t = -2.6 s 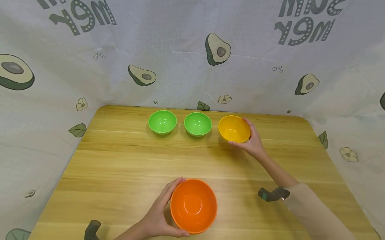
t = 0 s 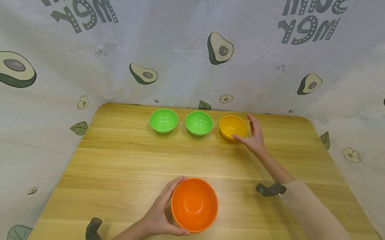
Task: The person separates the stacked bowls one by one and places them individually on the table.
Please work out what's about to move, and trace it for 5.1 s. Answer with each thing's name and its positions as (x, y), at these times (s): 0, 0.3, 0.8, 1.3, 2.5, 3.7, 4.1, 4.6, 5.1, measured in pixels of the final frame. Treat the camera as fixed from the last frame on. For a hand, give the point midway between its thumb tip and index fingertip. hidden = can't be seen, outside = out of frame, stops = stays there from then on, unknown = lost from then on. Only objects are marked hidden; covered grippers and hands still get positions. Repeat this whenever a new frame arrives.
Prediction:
orange bowl: (194, 205) (194, 205) (194, 205) (194, 205) (194, 205) (195, 205) (196, 203) (206, 184) (221, 168)
right hand: (248, 125) (244, 126) (223, 154) (211, 183) (208, 207) (207, 207) (209, 204) (218, 185) (233, 171)

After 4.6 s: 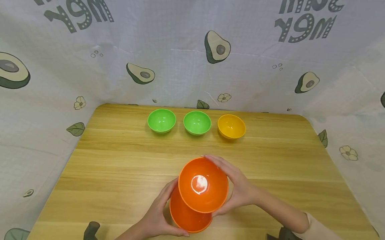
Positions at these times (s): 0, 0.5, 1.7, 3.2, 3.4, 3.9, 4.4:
orange bowl: (203, 185) (218, 168) (256, 141) (271, 131) stops
right hand: (215, 185) (230, 171) (267, 143) (284, 130) (282, 131) (282, 133) (285, 131)

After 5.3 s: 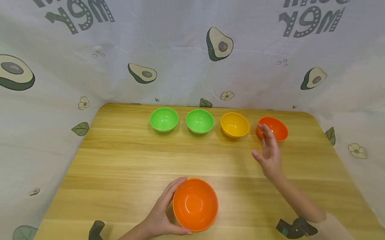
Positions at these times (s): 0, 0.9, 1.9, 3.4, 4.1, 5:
orange bowl: (196, 205) (196, 205) (196, 206) (214, 190) (224, 179) (248, 169)
right hand: (264, 138) (220, 195) (207, 208) (227, 190) (240, 181) (261, 173)

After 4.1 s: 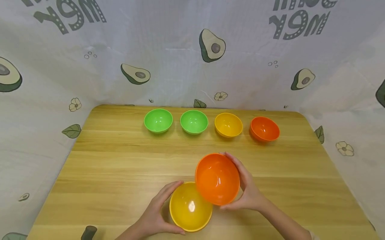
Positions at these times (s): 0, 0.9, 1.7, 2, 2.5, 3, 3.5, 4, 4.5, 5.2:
orange bowl: (217, 179) (240, 168) (272, 161) (277, 159) (276, 159) (273, 160) stops
right hand: (233, 180) (253, 171) (286, 163) (291, 161) (291, 159) (287, 160) (295, 157) (296, 152) (272, 157) (236, 172)

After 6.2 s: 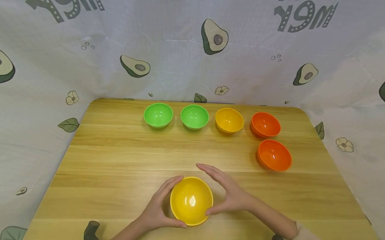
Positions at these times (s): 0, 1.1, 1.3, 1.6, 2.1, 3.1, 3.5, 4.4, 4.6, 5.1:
yellow bowl: (191, 201) (191, 201) (191, 201) (191, 201) (192, 201) (191, 199) (191, 199) (191, 198) (191, 198) (192, 193)
right hand: (209, 191) (202, 203) (201, 203) (200, 202) (201, 203) (200, 200) (200, 200) (199, 201) (199, 201) (202, 196)

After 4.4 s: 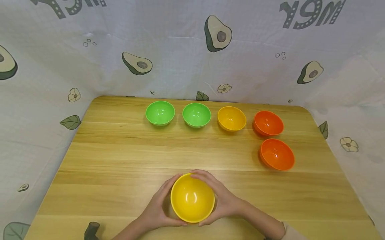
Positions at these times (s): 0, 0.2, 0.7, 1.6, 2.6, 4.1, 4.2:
yellow bowl: (192, 197) (193, 197) (194, 192) (215, 173) (242, 158) (238, 153) (238, 153)
right hand: (201, 201) (201, 200) (204, 195) (227, 174) (253, 160) (252, 154) (253, 153)

